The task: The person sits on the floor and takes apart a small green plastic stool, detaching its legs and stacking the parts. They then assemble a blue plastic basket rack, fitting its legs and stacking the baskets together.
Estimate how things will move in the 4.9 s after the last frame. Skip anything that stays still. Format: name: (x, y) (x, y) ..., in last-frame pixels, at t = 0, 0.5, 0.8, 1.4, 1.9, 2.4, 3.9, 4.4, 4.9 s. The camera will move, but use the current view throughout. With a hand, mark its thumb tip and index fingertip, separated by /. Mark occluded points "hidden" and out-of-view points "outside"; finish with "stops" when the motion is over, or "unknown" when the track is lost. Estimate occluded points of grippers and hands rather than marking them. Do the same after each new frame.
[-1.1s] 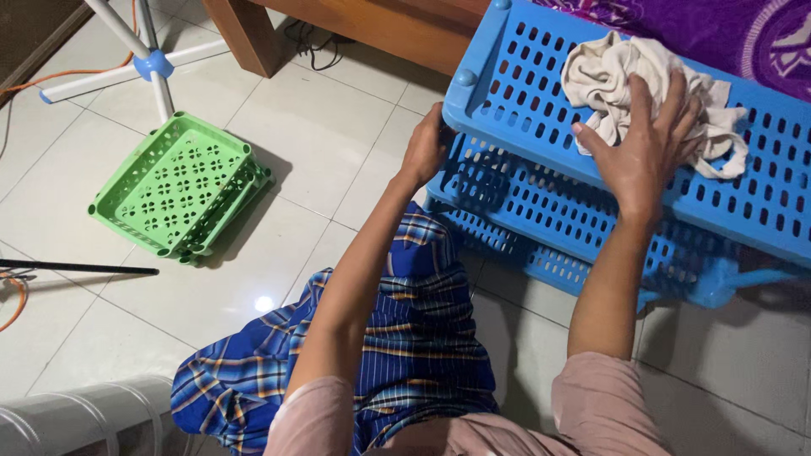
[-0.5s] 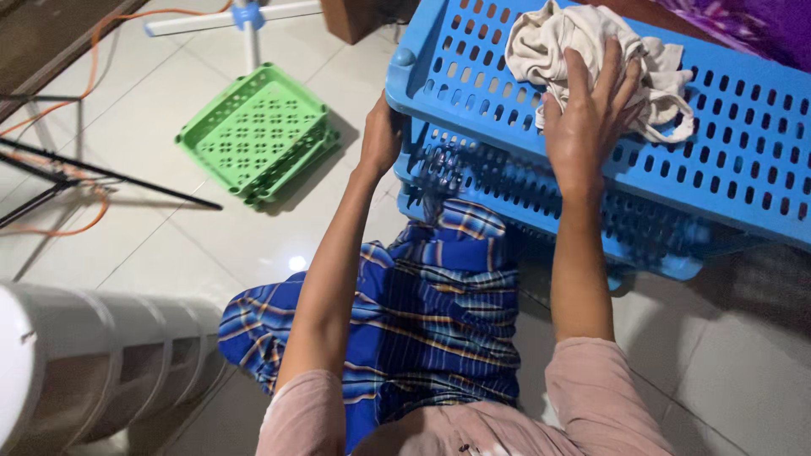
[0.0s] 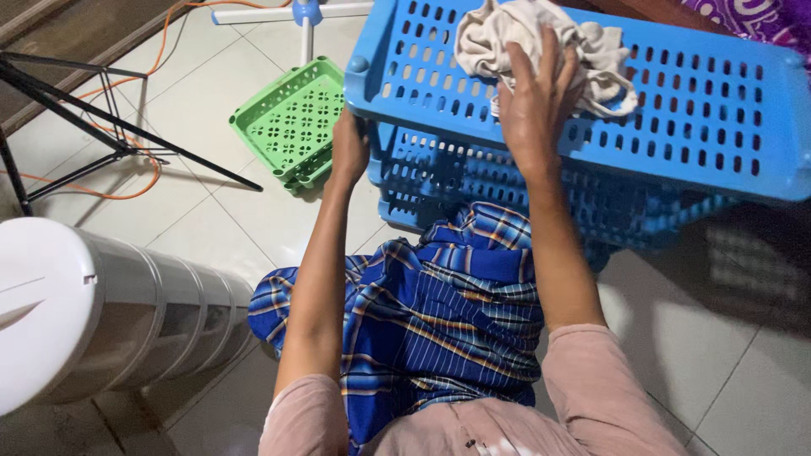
blue plastic basket rack: (577, 114) (491, 93) (458, 105) (412, 134) (396, 138) (389, 150) (441, 76) (429, 94) (438, 95)
off-white cloth rag: (539, 53) (444, 46) (410, 55) (596, 28) (636, 224) (572, 244) (541, 229) stops
left hand: (362, 123)/(362, 102) (295, 152)/(288, 134) (270, 179)/(263, 168) (260, 197)/(263, 190) (252, 205)/(249, 192) (253, 215)/(246, 194) (255, 158)/(281, 136) (284, 201)/(309, 173) (259, 185)/(298, 164)
right hand: (502, 88)/(511, 48) (420, 90)/(417, 49) (394, 99)/(382, 60) (637, 85)/(646, 29) (635, 249)/(662, 238) (572, 252)/(587, 241) (333, 162)/(288, 127) (348, 186)/(307, 167) (342, 187)/(310, 169)

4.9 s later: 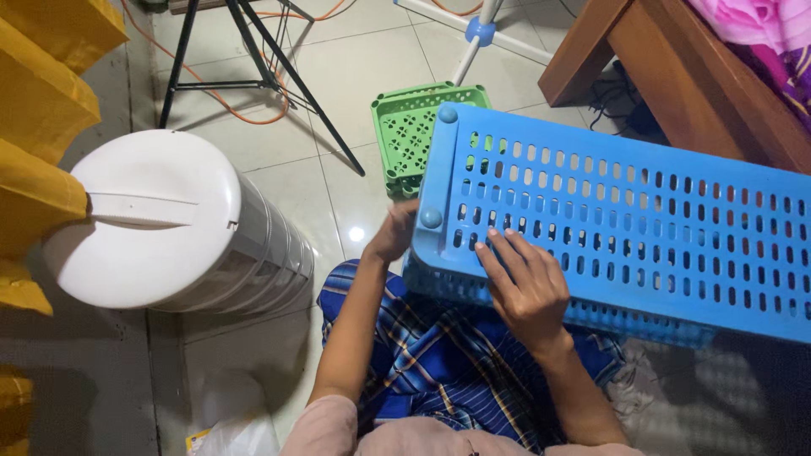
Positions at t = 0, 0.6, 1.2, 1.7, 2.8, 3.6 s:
blue plastic basket rack: (621, 234) (623, 235) (608, 236) (611, 237) (580, 212) (464, 156)
left hand: (406, 208)/(440, 198) (459, 145)/(440, 117) (464, 143)/(442, 127) (449, 138)/(444, 124) (346, 206)/(354, 190) (276, 123)/(289, 108)
right hand: (493, 265)/(481, 243) (458, 310)/(454, 309) (516, 227)/(504, 220) (542, 232)/(535, 231) (809, 321)/(742, 310) (673, 250)/(643, 239)

